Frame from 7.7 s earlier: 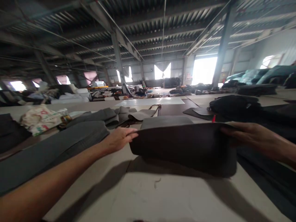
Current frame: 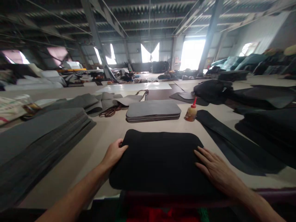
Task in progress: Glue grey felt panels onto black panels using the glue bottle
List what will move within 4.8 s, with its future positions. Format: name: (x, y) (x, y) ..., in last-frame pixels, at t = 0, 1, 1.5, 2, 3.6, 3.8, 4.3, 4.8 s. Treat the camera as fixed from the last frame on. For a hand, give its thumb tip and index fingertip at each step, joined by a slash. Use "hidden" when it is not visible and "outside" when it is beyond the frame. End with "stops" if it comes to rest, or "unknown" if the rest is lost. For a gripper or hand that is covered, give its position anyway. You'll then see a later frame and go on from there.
black rounded panel: (160, 162) (161, 141) (161, 138) (163, 151) (155, 160) stops
glue bottle with red nozzle: (191, 112) (191, 112) (191, 112) (191, 112) (171, 135) (159, 144) (149, 153) (139, 160)
right hand: (199, 165)/(192, 155) (194, 142)/(191, 135) (191, 137)/(190, 126) (193, 136)/(188, 133) (169, 145)/(170, 134) (161, 154)/(162, 140) (152, 148)/(153, 142) (144, 157)/(144, 151)

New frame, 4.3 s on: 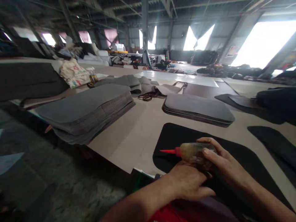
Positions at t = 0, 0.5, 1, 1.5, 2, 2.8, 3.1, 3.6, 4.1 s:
glue bottle with red nozzle: (194, 153) (183, 156) (183, 158) (181, 157) (178, 155) (178, 135) (180, 124) (188, 118) (245, 133)
left hand: (218, 196)/(212, 181) (219, 203)/(214, 185) (217, 202)/(212, 182) (218, 198)/(214, 182) (219, 199)/(215, 181) (218, 201)/(212, 181) (217, 201)/(212, 181) (216, 199)/(212, 182) (211, 192)/(211, 177)
right hand: (201, 149)/(198, 143) (193, 156)/(193, 149) (189, 159)/(191, 155) (188, 159)/(189, 156) (185, 156)/(186, 155) (179, 134)/(183, 135) (179, 122)/(183, 123) (185, 116)/(188, 116) (237, 128)/(240, 127)

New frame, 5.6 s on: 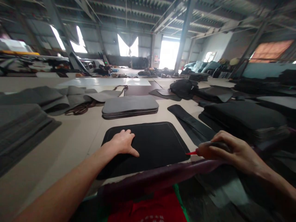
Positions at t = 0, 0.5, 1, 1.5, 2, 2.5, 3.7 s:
glue bottle with red nozzle: (210, 150) (178, 148) (136, 154) (127, 152) (140, 155) (143, 142) (178, 115)
left hand: (138, 156)/(133, 139) (127, 143)/(130, 136) (123, 141)/(130, 138) (125, 140)/(129, 137) (125, 139)/(129, 136) (118, 135)/(125, 131) (87, 146)/(88, 146)
right hand: (209, 147)/(212, 147) (177, 145)/(179, 143) (132, 153)/(137, 151) (123, 151)/(126, 149) (136, 152)/(138, 149) (142, 137)/(143, 134) (181, 116)/(175, 116)

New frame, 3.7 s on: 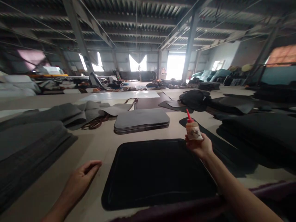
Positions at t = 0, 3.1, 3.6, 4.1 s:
glue bottle with red nozzle: (193, 131) (183, 124) stops
black fabric strip: (224, 151) (210, 133) (182, 194) (156, 197)
left hand: (99, 165)/(100, 164) (151, 169)/(153, 168) (172, 170)/(174, 164) (119, 164)/(122, 158)
right hand: (197, 133)/(191, 132) (228, 144)/(220, 139) outside/(198, 173) outside

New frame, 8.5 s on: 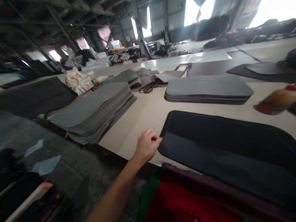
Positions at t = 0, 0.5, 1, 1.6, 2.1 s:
black fabric strip: (222, 165) (221, 164) (227, 166) (213, 161) (214, 160)
left hand: (159, 138)/(158, 143) (158, 140)/(157, 141) (173, 144)/(172, 138) (207, 202)/(203, 154) (170, 171)/(172, 140)

